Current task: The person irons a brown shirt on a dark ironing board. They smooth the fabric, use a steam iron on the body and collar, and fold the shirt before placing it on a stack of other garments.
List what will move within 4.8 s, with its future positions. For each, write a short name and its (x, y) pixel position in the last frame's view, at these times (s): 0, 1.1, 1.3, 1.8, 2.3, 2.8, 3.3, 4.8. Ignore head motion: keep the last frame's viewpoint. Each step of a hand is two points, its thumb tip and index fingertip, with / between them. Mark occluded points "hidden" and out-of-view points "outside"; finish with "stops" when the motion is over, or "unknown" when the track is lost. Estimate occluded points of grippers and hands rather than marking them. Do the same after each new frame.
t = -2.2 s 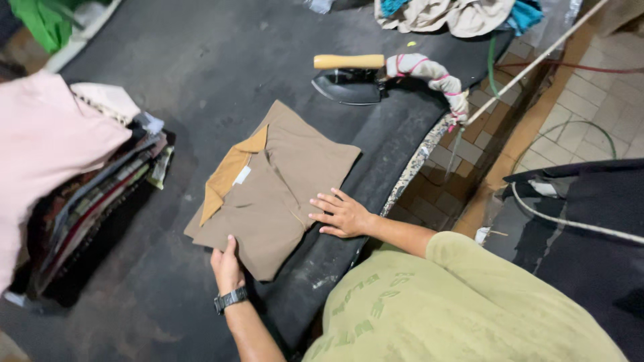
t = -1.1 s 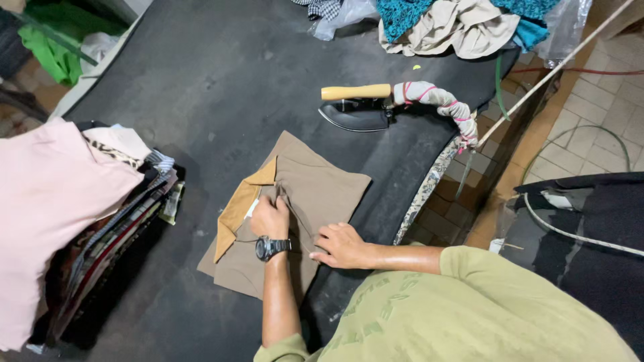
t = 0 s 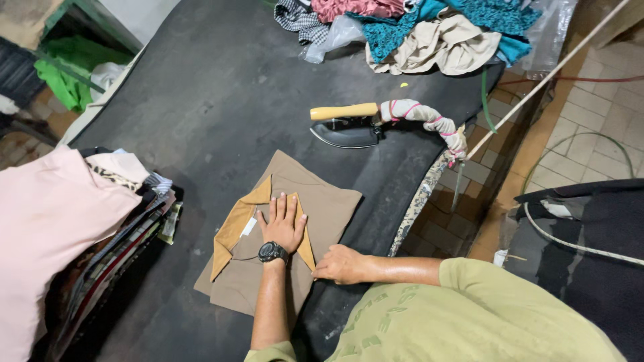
brown shirt with mustard collar: (282, 229) (273, 234) (273, 235) (269, 237) (268, 234) (269, 232) (270, 232) (282, 220)
left hand: (304, 216)/(292, 196) (315, 265)/(309, 263) (316, 267)/(311, 265) (309, 269)/(305, 271) (277, 265)/(274, 253) (277, 269)/(280, 250) (269, 256)/(267, 250) (297, 260)/(298, 250)
right hand: (328, 279)/(316, 277) (322, 266)/(315, 261) (322, 267)/(314, 261) (312, 269)/(299, 257) (314, 278)/(298, 262) (314, 278)/(299, 262) (297, 274)/(300, 261) (316, 257)/(318, 249)

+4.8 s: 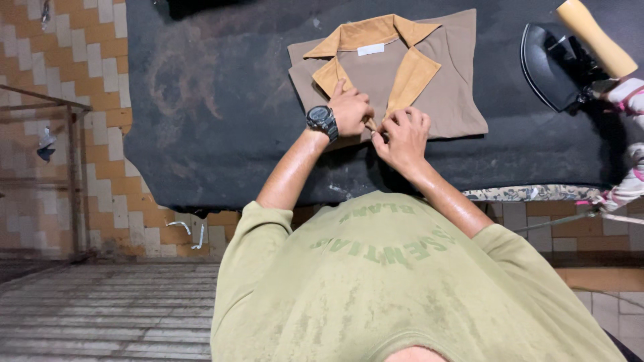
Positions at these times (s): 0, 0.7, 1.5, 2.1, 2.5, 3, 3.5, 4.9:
left hand: (360, 122)/(368, 117) (367, 136)/(366, 132) (369, 139)/(373, 137) (364, 134)/(374, 133) (365, 133)/(374, 124) (370, 138)/(371, 127) (368, 143)/(380, 133) (378, 137)/(380, 131)
right hand: (375, 136)/(384, 132) (377, 137)/(386, 142) (379, 140)/(379, 140) (377, 137)/(378, 117) (376, 139)/(378, 132) (383, 143)/(385, 135) (385, 142)/(389, 143) (399, 126)/(405, 120)

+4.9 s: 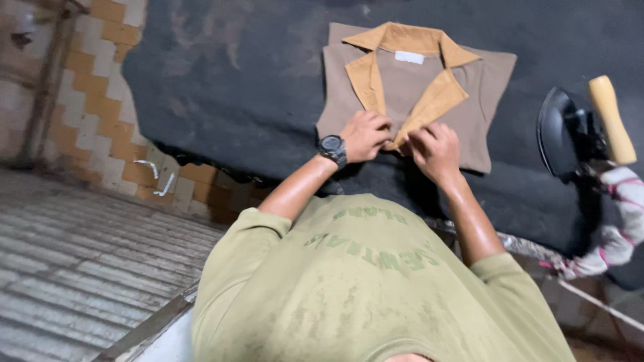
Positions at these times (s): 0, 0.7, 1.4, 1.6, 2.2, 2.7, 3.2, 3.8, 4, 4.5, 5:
steam iron with wooden handle: (579, 131) (579, 131) (579, 131) (579, 131) (575, 126) (453, 56) (451, 43) (355, 70) (361, 61) (387, 138) (459, 133)
left hand: (384, 144)/(387, 138) (400, 134)/(396, 128) (387, 148)/(386, 89) (383, 151)/(386, 96) (339, 116)/(324, 90) (347, 119)/(329, 94) (350, 122)/(337, 111) (329, 110)/(320, 86) (328, 112)/(321, 88) (322, 116)/(316, 92) (313, 116)/(307, 93)
right hand: (407, 140)/(415, 136) (401, 146)/(405, 141) (377, 165)/(389, 140) (385, 167)/(397, 140) (587, 119)/(610, 123) (459, 54)/(479, 37) (465, 40)/(482, 29) (369, 78)/(379, 51) (378, 67)/(383, 42) (395, 164)/(412, 141) (460, 161)/(481, 140)

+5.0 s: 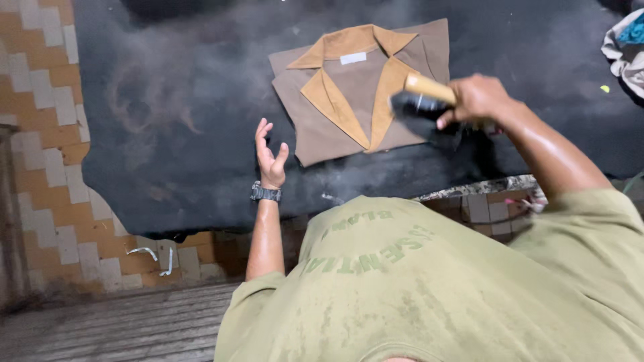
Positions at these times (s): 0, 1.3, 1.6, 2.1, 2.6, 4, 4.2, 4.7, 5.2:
brown shirt with mustard collar: (360, 93) (360, 93) (360, 93) (372, 93) outside outside outside hidden hidden
steam iron with wooden handle: (428, 106) (490, 28) (498, 27) (498, 27) (498, 27) (498, 27) (498, 27) (498, 27) hidden
left hand: (286, 144)/(271, 125) (290, 140)/(279, 129) (303, 140)/(289, 132) (312, 124)/(305, 122) outside (409, 234)/(424, 222) (392, 233)/(402, 225) (432, 256)/(442, 247) (475, 258)/(482, 251)
right hand: (437, 129)/(448, 103) (485, 31)/(513, 4) (427, 107)/(443, 98) (438, 82)/(441, 75) outside (391, 299)/(398, 307) (421, 278)/(430, 284) (473, 247)/(481, 247) (538, 247)/(527, 246)

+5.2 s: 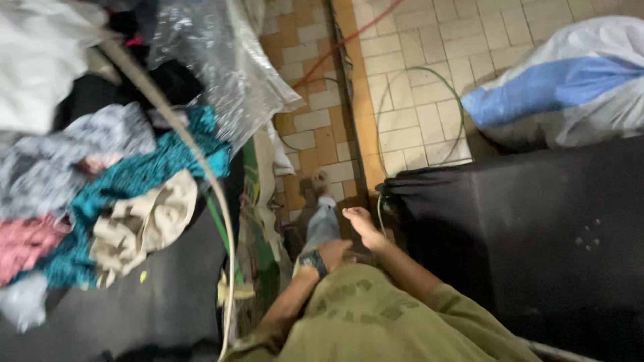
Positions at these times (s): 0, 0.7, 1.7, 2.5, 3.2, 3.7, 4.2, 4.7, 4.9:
left hand: (358, 258)/(354, 240) (359, 53)/(360, 50) (415, 57)/(404, 64) (413, 42)/(404, 49) (413, 41)/(403, 48) (411, 49)/(402, 54) (414, 54)/(404, 62) (377, 61)/(369, 59) (282, 56)/(273, 45)
right hand: (340, 204)/(343, 205) (375, 180)/(383, 185) outside outside outside outside (391, 84)/(395, 92) (408, 21)/(414, 22) (362, 43)/(365, 37)

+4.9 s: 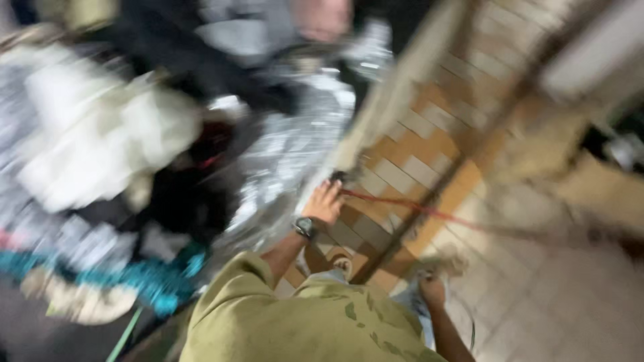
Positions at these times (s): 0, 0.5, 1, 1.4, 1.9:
left hand: (340, 209)/(342, 194) (284, 258)/(276, 253) (311, 355)/(305, 361) (313, 342)/(311, 346) outside
right hand: (415, 264)/(427, 257) (314, 232)/(320, 222) (286, 272)/(292, 269) (282, 308)/(276, 301) (227, 361)/(220, 354)

